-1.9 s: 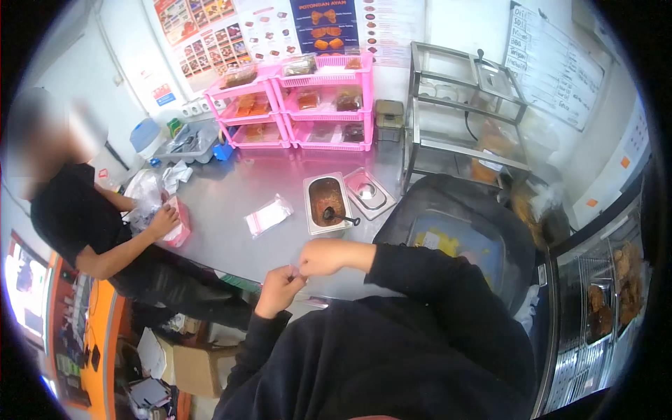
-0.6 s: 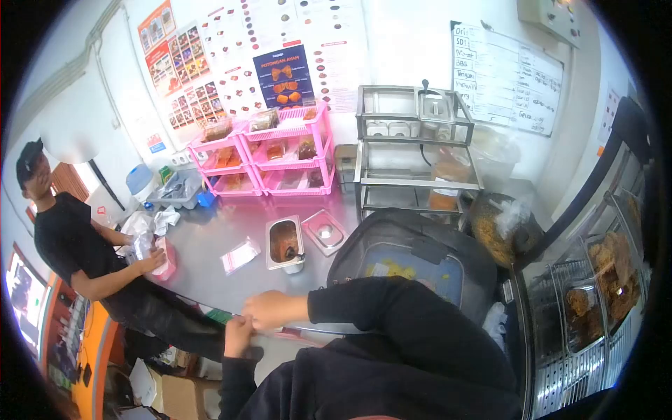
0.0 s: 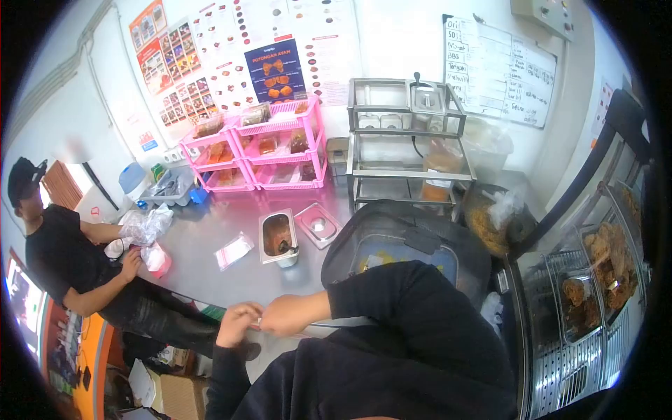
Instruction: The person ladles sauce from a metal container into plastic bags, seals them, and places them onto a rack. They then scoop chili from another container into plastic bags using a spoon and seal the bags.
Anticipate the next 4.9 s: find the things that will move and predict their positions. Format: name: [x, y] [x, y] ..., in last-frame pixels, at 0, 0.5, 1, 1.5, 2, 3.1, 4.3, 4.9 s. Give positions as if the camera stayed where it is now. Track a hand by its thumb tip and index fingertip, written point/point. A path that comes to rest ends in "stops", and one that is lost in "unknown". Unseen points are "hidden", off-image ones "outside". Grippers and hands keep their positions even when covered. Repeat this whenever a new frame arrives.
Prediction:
small clear zip bag: [257, 320] [262, 321] [228, 295] [248, 266] [226, 281] [224, 279] [227, 248] [235, 245]
black long-handled ladle: [289, 249] [289, 249] [285, 247] [291, 233] [282, 255] [300, 269] [288, 222] [270, 230]
rectangular metal container of chili sauce: [277, 236] [277, 236] [277, 236] [270, 235] [248, 254] [235, 251] stops
left hand: [257, 319]/[261, 311] [272, 333]/[283, 315] [231, 302]/[236, 287] [243, 252]/[250, 250] [222, 271]/[232, 267] [219, 268]/[231, 266] [234, 255]/[228, 239] [245, 250]/[237, 235]
right hand: [279, 333]/[278, 329] [282, 331]/[276, 331] [264, 258]/[261, 241] [269, 223]/[273, 226] [251, 251]/[254, 250] [284, 240]/[279, 247] [257, 186]/[254, 195] [206, 214]/[211, 215]

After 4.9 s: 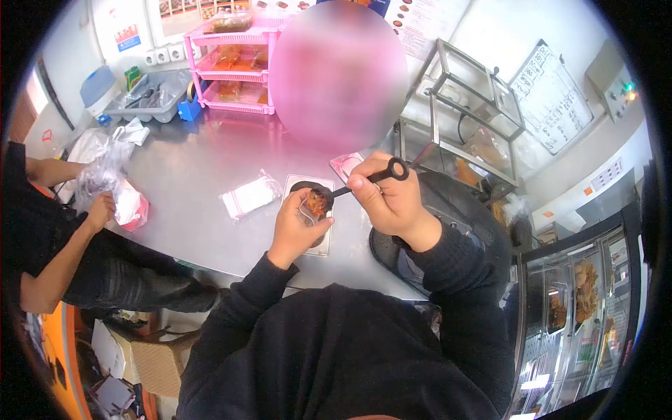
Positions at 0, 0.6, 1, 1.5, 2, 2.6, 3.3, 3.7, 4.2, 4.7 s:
small clear zip bag: [310, 209] [310, 210] [312, 206] [265, 219] [230, 232] [248, 241] [265, 244] [257, 231] [294, 211] [305, 205]
black long-handled ladle: [349, 189] [336, 215] [353, 201] [316, 216] [322, 218] [322, 222] [333, 223] [327, 225] [353, 179] [333, 187]
left hand: [329, 220]/[312, 193] [328, 217]/[312, 193] [327, 215]/[309, 189] [257, 198]/[267, 189] [209, 207]/[231, 204] [232, 221]/[249, 212] [268, 234]/[262, 210] [269, 236]/[263, 205] [307, 227]/[296, 199] [322, 220]/[307, 191]
right hand: [350, 180]/[353, 182] [340, 234]/[345, 225] [374, 218]/[374, 213] [318, 223]/[319, 220] [341, 197]/[333, 208] [328, 216]/[326, 218] [355, 204]/[347, 213] [359, 206]/[350, 213] [407, 153]/[391, 162] [363, 174]/[358, 185]

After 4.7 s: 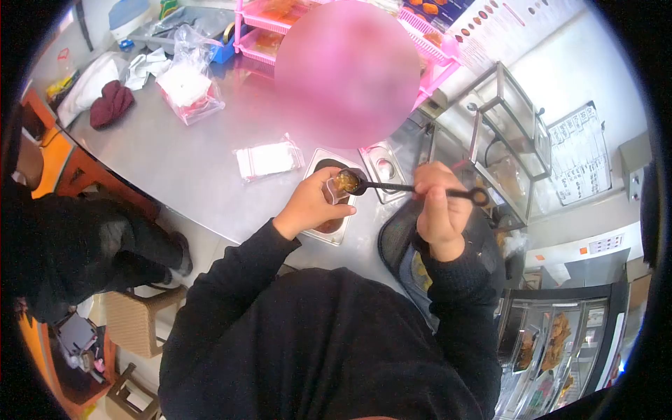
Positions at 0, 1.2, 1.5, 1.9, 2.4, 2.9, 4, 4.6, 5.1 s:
small clear zip bag: [337, 189] [332, 190] [286, 192] [286, 194] [291, 181] [332, 193] [329, 188] [338, 171] [367, 173]
black long-handled ladle: [395, 187] [400, 180] [340, 202] [348, 209] [367, 201] [409, 185] [404, 186] [352, 207] [357, 205]
left hand: [352, 210]/[342, 174] [347, 212]/[339, 178] [276, 179]/[297, 156] [266, 188]/[291, 152] [302, 192]/[303, 156] [343, 209]/[343, 177] [339, 206]/[333, 174] [336, 173]/[340, 135] [370, 158]/[373, 142]
right hand: [434, 185]/[421, 192] [473, 200]/[454, 194] [358, 198]/[352, 202] [375, 192]/[364, 200] [412, 192]/[399, 196] [465, 187]/[445, 183] [448, 187]/[435, 187] [365, 213]/[359, 205] [380, 180]/[385, 172]

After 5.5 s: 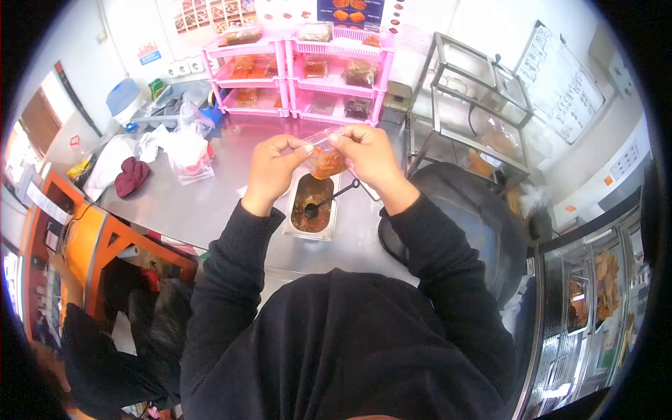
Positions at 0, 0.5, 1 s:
small clear zip bag: [324, 155] [315, 157] [307, 142]
left hand: [308, 149]/[308, 148] [308, 135]/[309, 134] [322, 143]/[324, 137]
right hand: [332, 139]/[330, 142] [319, 133]/[315, 135] [314, 119]/[312, 119]

